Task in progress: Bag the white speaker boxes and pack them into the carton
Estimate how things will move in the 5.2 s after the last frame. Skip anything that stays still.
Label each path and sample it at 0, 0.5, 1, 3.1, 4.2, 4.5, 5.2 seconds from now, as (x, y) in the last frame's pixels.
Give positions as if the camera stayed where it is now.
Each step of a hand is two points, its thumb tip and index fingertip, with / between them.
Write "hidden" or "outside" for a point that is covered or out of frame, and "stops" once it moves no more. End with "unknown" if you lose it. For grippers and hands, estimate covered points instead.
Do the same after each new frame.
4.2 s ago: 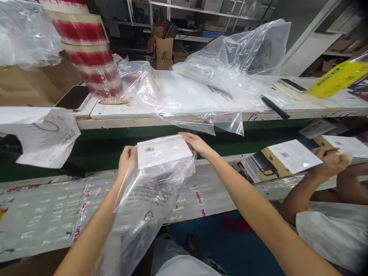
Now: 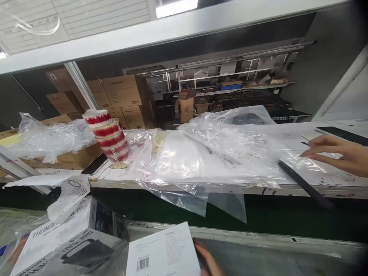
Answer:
white speaker box: (96, 232) (82, 236) stops
clear plastic bag: (100, 232) (90, 239) stops
white speaker box: (164, 255) (167, 262) stops
clear plastic bag: hidden hidden (180, 164) (143, 210) outside outside outside
right hand: (238, 211)/(229, 196) (176, 190)/(170, 184) (171, 188)/(167, 182) (120, 248)/(102, 243) outside outside outside

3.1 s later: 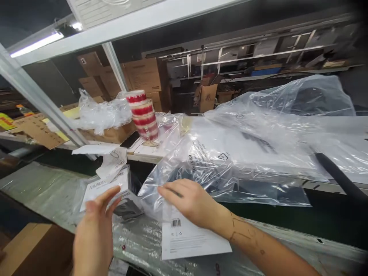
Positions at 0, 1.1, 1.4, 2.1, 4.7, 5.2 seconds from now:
white speaker box: (194, 234) (194, 234) (194, 234) (194, 234) (186, 252) (182, 246)
clear plastic bag: (184, 176) outside outside outside (189, 257) (183, 250)
left hand: (102, 202)/(117, 195) outside outside outside (160, 238)/(162, 253) unknown
right hand: (168, 201)/(154, 194) outside outside outside unknown

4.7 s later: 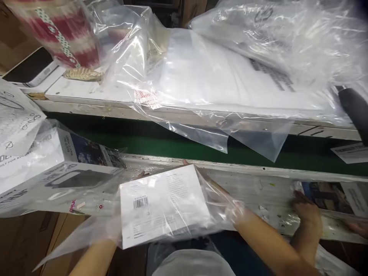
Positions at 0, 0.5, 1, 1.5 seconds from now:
white speaker box: (164, 205) (158, 208) (149, 212) (136, 202)
clear plastic bag: (167, 211) (159, 215) (145, 223) (131, 221)

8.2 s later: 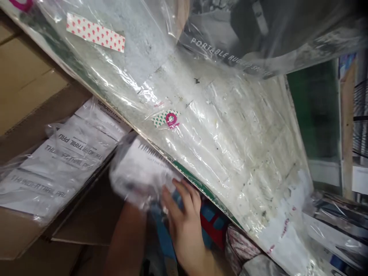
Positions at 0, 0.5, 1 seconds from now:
white speaker box: (144, 169) (155, 142) hidden
clear plastic bag: (139, 172) (153, 144) hidden
right hand: (173, 199)/(163, 186) (144, 248)/(120, 247) unknown

